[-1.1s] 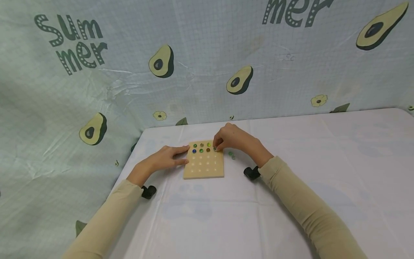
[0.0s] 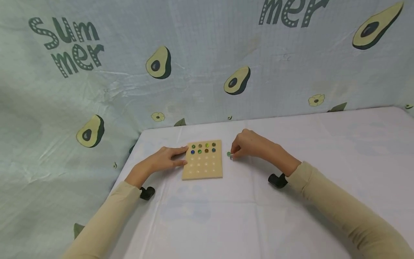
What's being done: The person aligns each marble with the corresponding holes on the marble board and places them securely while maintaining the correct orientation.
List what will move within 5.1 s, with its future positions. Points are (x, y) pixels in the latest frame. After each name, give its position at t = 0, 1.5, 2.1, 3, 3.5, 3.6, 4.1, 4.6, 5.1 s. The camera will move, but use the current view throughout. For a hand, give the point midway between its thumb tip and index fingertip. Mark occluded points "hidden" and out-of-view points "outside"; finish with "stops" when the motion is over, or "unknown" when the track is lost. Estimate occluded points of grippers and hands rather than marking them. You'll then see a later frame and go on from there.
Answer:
clear multicolored glass marble: (232, 158) (225, 153) (219, 154) (213, 156) (205, 158) (203, 158) (196, 157) (194, 157) (193, 158)
right hand: (230, 158) (223, 154) (217, 155) (211, 157) (203, 159) (201, 159) (195, 158) (191, 158) (190, 158)

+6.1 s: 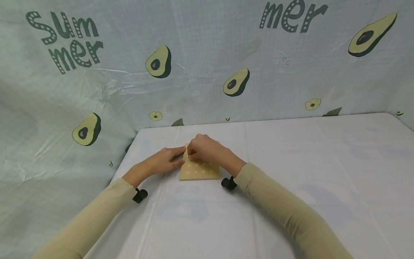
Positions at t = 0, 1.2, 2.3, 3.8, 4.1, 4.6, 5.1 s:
right hand: (187, 158) (221, 152) (224, 157) (222, 154) (222, 154) (221, 155) (217, 156)

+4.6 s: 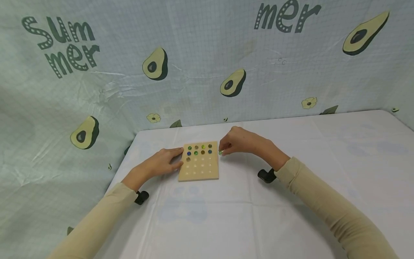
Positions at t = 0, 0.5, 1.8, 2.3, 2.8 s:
green glass marble: (221, 153) (218, 154) (206, 158) (200, 159) (197, 159)
right hand: (219, 155) (216, 156) (204, 159) (198, 160) (195, 160)

